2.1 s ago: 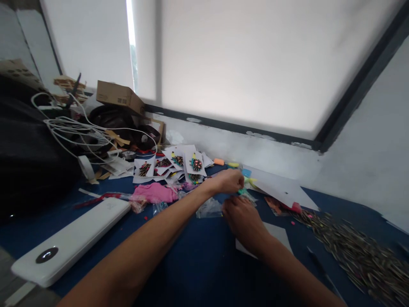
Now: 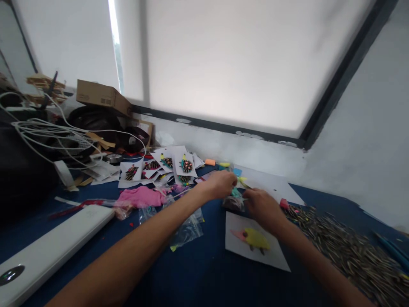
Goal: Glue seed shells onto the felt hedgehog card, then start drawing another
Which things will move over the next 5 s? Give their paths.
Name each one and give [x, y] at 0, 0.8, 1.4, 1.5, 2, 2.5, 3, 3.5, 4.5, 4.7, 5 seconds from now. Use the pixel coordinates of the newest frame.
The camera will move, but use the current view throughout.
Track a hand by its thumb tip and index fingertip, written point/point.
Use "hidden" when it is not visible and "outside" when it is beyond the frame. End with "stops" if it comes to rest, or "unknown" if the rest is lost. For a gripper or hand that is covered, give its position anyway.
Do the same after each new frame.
small bag of orange clay: [263, 203] [258, 199] [253, 187] [251, 190] [247, 189] [245, 196] [246, 199] [254, 189] [257, 203] stops
left hand: [231, 187]/[234, 188] [234, 205]/[237, 201] [248, 187]/[242, 173] [254, 183]/[251, 180] [250, 183]/[248, 181] [259, 202]/[253, 198] [262, 197]/[256, 201] [245, 175]/[244, 178] [222, 199]/[229, 196] [221, 200]/[226, 196] [229, 202]/[235, 195]
right hand: [247, 200]/[241, 200] [266, 204]/[263, 205] [265, 188]/[265, 194] [261, 188]/[260, 193] [252, 188]/[254, 195] [253, 201]/[253, 205] [252, 199]/[256, 206] [264, 192]/[268, 202] [265, 208]/[261, 211] [262, 208]/[257, 209] [253, 204]/[251, 211]

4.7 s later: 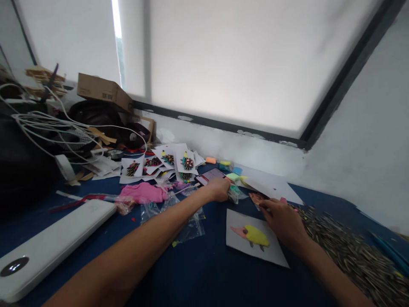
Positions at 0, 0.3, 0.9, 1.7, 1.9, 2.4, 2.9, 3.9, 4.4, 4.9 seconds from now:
small bag of dark brown clay: [234, 195] [239, 198] [247, 194] [249, 194] [250, 195] [248, 198] [248, 199] [248, 188] [251, 189] [255, 191]
left hand: [222, 198]/[227, 194] [230, 200]/[236, 193] [241, 201]/[250, 197] [247, 196]/[255, 194] [253, 197]/[254, 196] [255, 193]/[252, 197] [258, 198]/[255, 198] [244, 189]/[250, 186] [258, 196]/[261, 200] [257, 183]/[249, 194]
right hand: [262, 206]/[256, 207] [253, 202]/[251, 208] [254, 197]/[251, 203] [252, 198]/[254, 199] [251, 199]/[255, 201] [255, 199]/[253, 199] [256, 200]/[252, 202] [258, 194]/[257, 197] [260, 196]/[260, 201] [270, 200]/[269, 203]

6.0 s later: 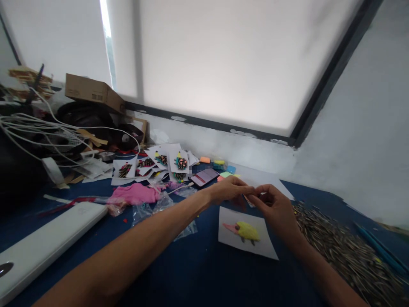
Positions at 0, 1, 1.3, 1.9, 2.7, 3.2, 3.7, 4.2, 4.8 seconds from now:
white card with yellow hedgehog: [246, 232] [246, 232] [246, 232] [246, 232] [246, 232] [247, 233] [245, 237] [241, 240] [239, 241]
small bag of dark brown clay: [245, 199] hidden hidden hidden hidden [225, 189] stops
left hand: [259, 190]/[256, 200] [222, 212]/[230, 217] [223, 212]/[231, 217] [224, 211]/[232, 215] [223, 211]/[232, 215] [223, 212]/[232, 214] [226, 215]/[229, 215] [226, 216]/[226, 216] [238, 215]/[236, 214]
right hand: [247, 194]/[254, 195] [227, 218]/[223, 222] [231, 222]/[223, 224] [239, 229]/[222, 221] [239, 231]/[227, 228] [265, 213]/[253, 209] [257, 218]/[251, 222] [251, 218]/[248, 228] [292, 210]/[284, 204]

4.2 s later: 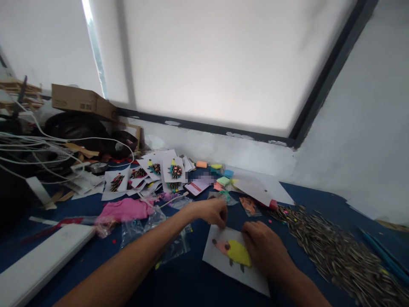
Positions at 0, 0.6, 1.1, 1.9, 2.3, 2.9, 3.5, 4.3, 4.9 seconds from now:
white card with yellow hedgehog: [236, 256] [234, 257] [233, 246] stops
striped sunflower seed shell: hidden hidden [277, 221] [245, 227] [245, 226] [242, 229] [230, 231] [229, 235] [230, 235]
left hand: [221, 228]/[222, 227] [234, 226]/[233, 224] [231, 232]/[232, 231] [233, 224]/[234, 223] [233, 224]/[234, 223] [229, 224]/[234, 223] stops
right hand: [247, 230]/[244, 240] [291, 219]/[283, 211] [280, 220]/[276, 225] [245, 227]/[243, 226] [246, 225]/[242, 229] [246, 226]/[241, 231] [236, 231]/[229, 236] [232, 234]/[227, 239] [240, 231]/[228, 229]

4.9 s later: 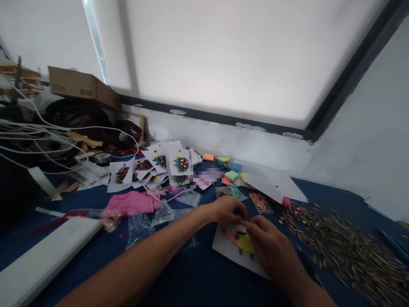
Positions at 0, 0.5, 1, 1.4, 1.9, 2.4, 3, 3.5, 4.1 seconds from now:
striped sunflower seed shell: hidden [286, 218] [262, 213] [243, 227] [242, 230] stops
right hand: [252, 230]/[239, 227] [289, 222]/[286, 226] [267, 219]/[259, 218] [251, 229]/[242, 231] [246, 228]/[239, 233] [246, 229]/[238, 235] [262, 222]/[253, 222] unknown

